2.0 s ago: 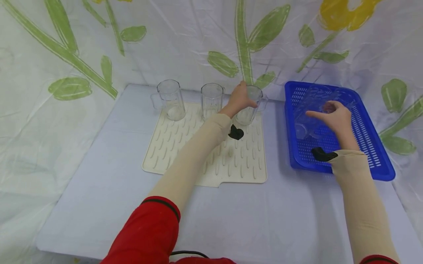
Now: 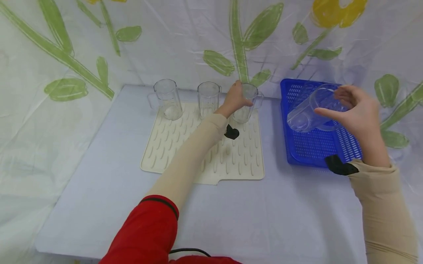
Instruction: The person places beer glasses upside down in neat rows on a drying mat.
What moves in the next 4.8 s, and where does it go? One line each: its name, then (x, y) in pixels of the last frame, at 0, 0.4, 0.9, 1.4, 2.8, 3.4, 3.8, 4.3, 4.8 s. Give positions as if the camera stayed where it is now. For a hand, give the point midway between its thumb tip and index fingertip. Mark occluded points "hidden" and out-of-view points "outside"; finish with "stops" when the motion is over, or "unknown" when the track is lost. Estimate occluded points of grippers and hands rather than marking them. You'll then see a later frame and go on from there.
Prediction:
clear beer glass with handle: (313, 111) (303, 116) (286, 127) (269, 139) (257, 144) (254, 145) (253, 144) (250, 141) (247, 141)
left hand: (244, 92) (244, 93) (244, 92) (244, 91) (237, 154) (236, 156) (231, 153) (221, 141) (220, 132)
right hand: (323, 100) (313, 107) (295, 119) (278, 132) (268, 137) (268, 136) (272, 136) (269, 141) (263, 148)

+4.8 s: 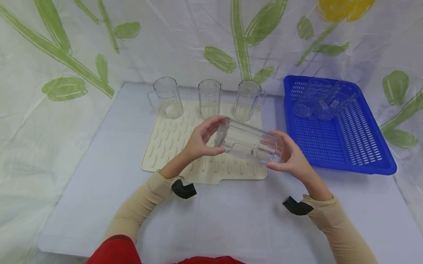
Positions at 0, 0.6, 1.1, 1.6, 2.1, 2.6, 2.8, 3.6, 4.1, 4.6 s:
clear beer glass with handle: (249, 142) (241, 144) (243, 151) (242, 153) (241, 153) (228, 150) (218, 146) (172, 140) (157, 136) (156, 134)
left hand: (220, 132) (230, 132) (243, 144) (242, 148) (241, 147) (227, 141) (216, 135) (164, 125) (149, 124) (144, 122)
right hand: (264, 148) (251, 160) (241, 167) (239, 165) (239, 164) (243, 165) (248, 165) stops

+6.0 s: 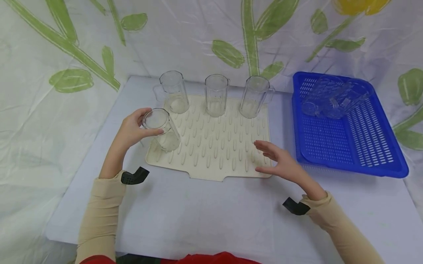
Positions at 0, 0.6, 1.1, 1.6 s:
right hand: (253, 154) (281, 115) (323, 70) (338, 64)

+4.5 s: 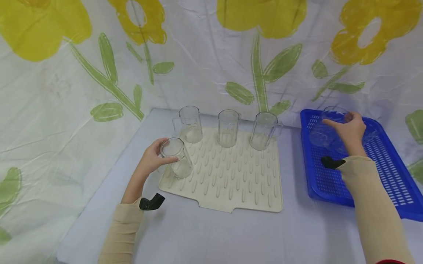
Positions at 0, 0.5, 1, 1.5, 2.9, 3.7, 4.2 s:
clear beer glass with handle: (328, 128) (336, 120) (334, 118) (321, 124) (273, 165) (268, 169) (260, 168)
right hand: (337, 116) (348, 106) (348, 103) (332, 111) (276, 159) (272, 164) (269, 163)

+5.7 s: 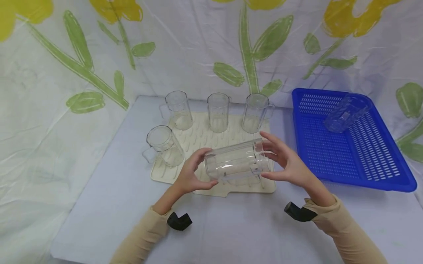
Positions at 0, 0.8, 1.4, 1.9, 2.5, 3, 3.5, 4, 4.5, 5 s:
clear beer glass with handle: (237, 161) (241, 157) (241, 158) (237, 164) (234, 166) (230, 165) (225, 160) (220, 154) (216, 150) (214, 148)
left hand: (213, 166) (216, 153) (227, 153) (232, 158) (233, 161) (227, 159) (220, 153) (217, 143) (214, 138) (211, 137)
right hand: (257, 155) (260, 165) (252, 170) (236, 175) (231, 173) (228, 172) (230, 171) (238, 171) (242, 171) (244, 171)

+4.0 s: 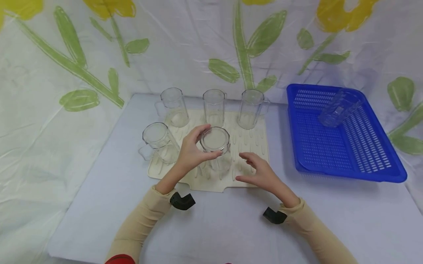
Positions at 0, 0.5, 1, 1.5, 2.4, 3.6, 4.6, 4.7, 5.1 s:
clear beer glass with handle: (215, 150) (212, 146) (210, 145) stops
left hand: (213, 139) (209, 135) (207, 134) stops
right hand: (235, 167) (238, 167) (240, 166) (240, 167) (244, 171) (334, 110) (356, 96) (357, 94) (367, 88)

